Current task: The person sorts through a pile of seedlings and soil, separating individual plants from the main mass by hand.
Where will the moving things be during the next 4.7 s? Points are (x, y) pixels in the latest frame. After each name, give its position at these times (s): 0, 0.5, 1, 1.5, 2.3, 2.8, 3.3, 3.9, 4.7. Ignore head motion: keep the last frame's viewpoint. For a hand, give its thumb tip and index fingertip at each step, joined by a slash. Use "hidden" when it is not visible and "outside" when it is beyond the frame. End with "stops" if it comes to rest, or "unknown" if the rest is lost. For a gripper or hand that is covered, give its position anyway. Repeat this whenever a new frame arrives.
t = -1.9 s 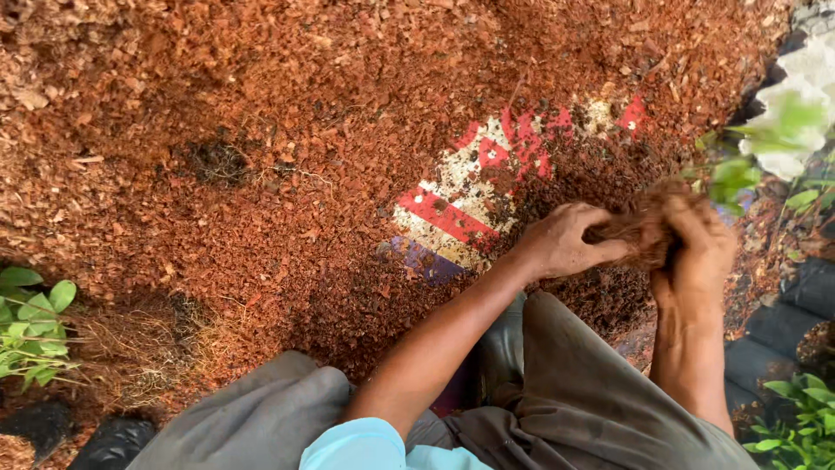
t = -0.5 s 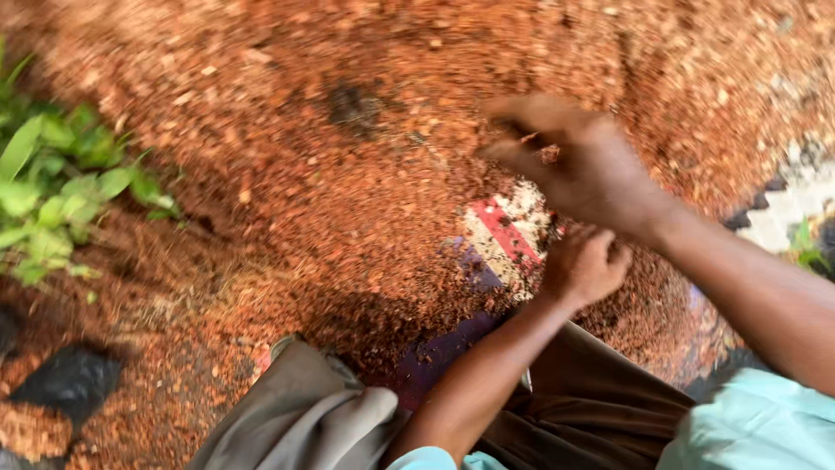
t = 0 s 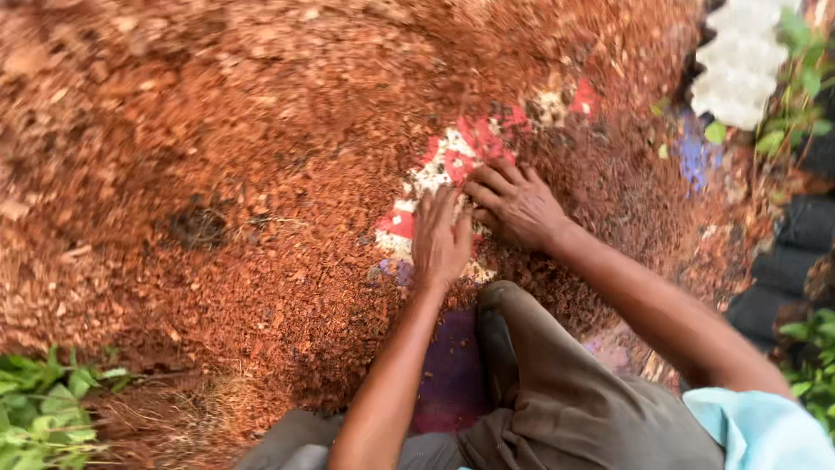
pile of dark soil: (587, 215) (559, 230) (562, 220) (577, 217) (571, 206) (562, 196) (602, 258) (608, 269) (561, 247)
left hand: (465, 212)/(458, 193) (480, 207)/(470, 181) (494, 189)/(487, 163) (486, 189)/(480, 167) (495, 187)/(491, 160) (479, 209)/(473, 180) (446, 281)/(432, 241) (417, 348)/(407, 311) (355, 349)/(345, 325)
right hand: (474, 220)/(467, 192) (497, 171)/(505, 144) (571, 162)/(572, 152) (638, 133)/(634, 130) (573, 137)/(569, 126) (712, 196)/(678, 202) (693, 289)/(719, 288) (571, 326)/(590, 303) (465, 234)/(459, 202)

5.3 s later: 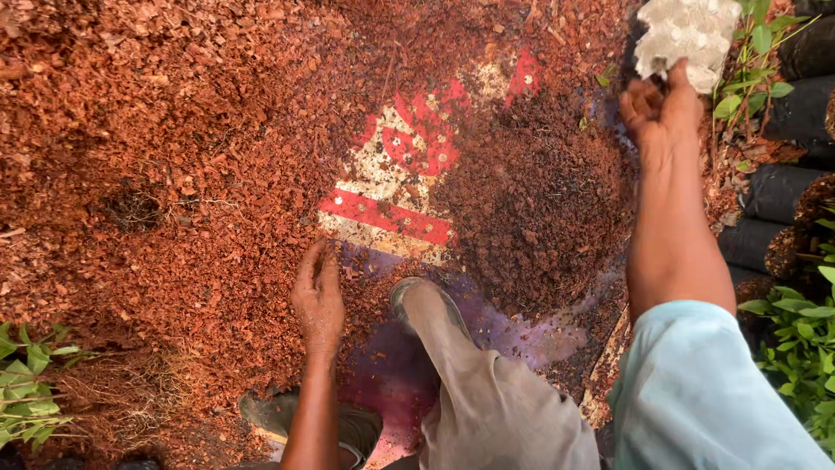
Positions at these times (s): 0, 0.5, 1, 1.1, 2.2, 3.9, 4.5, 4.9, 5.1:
white egg tray: (686, 37) (708, 13) (695, 8) (663, 7) (661, 2) outside hidden hidden hidden
loose leafy sprigs: (753, 65) (753, 65) (753, 65) (753, 65) (767, 92) hidden hidden hidden hidden
left hand: (329, 260)/(324, 243) (346, 256)/(342, 239) (348, 254)/(343, 239) (348, 254)/(343, 239) (346, 247)/(341, 233) (337, 244)/(332, 227) (144, 366)/(136, 346) (184, 384)/(175, 371) (182, 396)/(174, 383)
right hand: (676, 69)/(665, 71) outside outside outside/(617, 14) (761, 96)/(798, 85) outside (305, 327)/(278, 331) (199, 215)/(198, 195) (135, 227)/(140, 218)

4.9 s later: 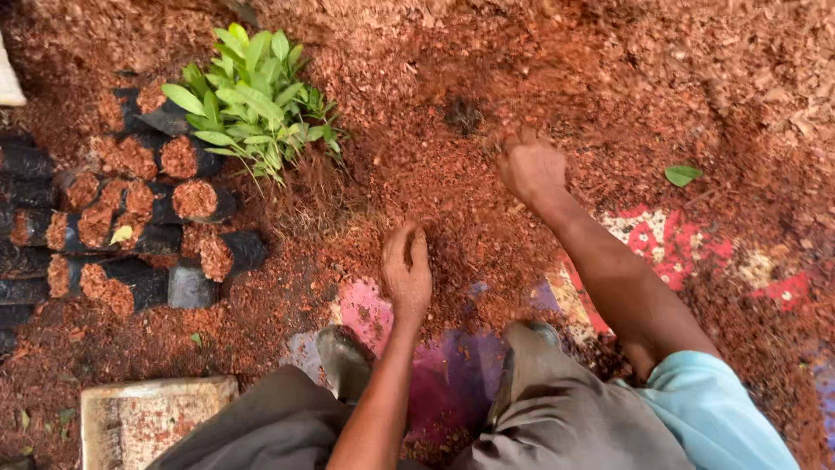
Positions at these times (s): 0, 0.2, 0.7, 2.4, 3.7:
dark clump of roots: (462, 115) (462, 115) (589, 182) hidden hidden
left hand: (420, 234)/(416, 222) (405, 239)/(400, 226) (399, 241)/(394, 230) (389, 253)/(375, 239) (466, 231)/(428, 212)
right hand: (502, 160)/(510, 150) (488, 133)/(493, 131) (630, 181)/(655, 154) outside/(834, 200) (459, 181)/(457, 187)

